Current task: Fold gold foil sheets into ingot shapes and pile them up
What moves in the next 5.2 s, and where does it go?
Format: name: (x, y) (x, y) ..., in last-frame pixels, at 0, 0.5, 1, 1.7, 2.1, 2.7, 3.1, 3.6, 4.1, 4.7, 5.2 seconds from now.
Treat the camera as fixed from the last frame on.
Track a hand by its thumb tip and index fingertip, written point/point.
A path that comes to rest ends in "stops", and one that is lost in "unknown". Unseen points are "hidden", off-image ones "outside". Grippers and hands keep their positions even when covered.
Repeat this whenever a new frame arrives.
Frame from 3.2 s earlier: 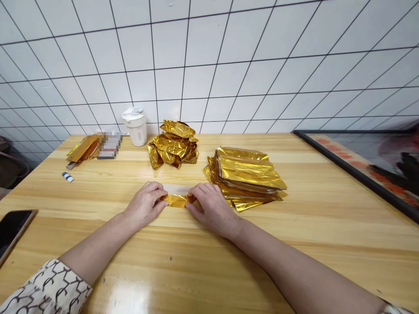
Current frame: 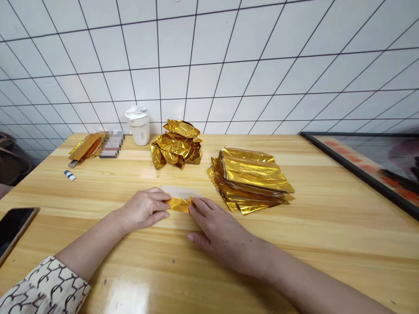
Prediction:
left hand: (170, 212)/(171, 214) (168, 200)/(173, 201) (164, 196)/(166, 183) (162, 192)/(165, 186) (161, 193)/(164, 187) (162, 192)/(165, 192) (164, 192)/(169, 195) (173, 204)/(179, 201) (182, 217)/(187, 201) (178, 213)/(178, 206) (167, 204)/(166, 203)
right hand: (187, 231)/(185, 214) (184, 219)/(185, 201) (192, 197)/(187, 201) (194, 193)/(187, 185) (194, 194)/(187, 186) (195, 194)/(188, 192) (194, 196)/(185, 198) (187, 203)/(182, 200) (180, 210)/(177, 194) (183, 207)/(185, 199) (188, 208)/(192, 201)

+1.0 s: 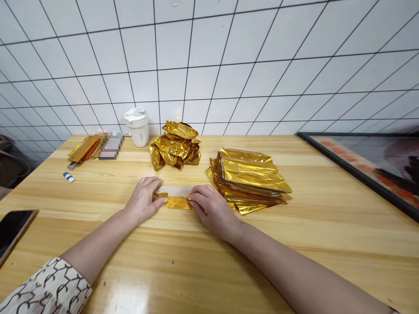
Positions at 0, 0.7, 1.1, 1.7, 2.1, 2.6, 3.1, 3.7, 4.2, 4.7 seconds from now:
left hand: (163, 197)/(165, 184) (161, 193)/(164, 187) (161, 194)/(163, 188) (161, 193)/(164, 193) (163, 193)/(168, 196) (172, 204)/(178, 202) (181, 218)/(186, 202) (177, 214)/(177, 207) (166, 205)/(165, 204) (168, 200)/(166, 202)
right hand: (191, 198)/(186, 202) (193, 194)/(186, 186) (193, 194)/(186, 187) (194, 194)/(187, 193) (193, 196)/(184, 199) (186, 203)/(181, 201) (179, 211)/(176, 195) (182, 208)/(184, 199) (187, 209)/(191, 202) (186, 207)/(190, 203)

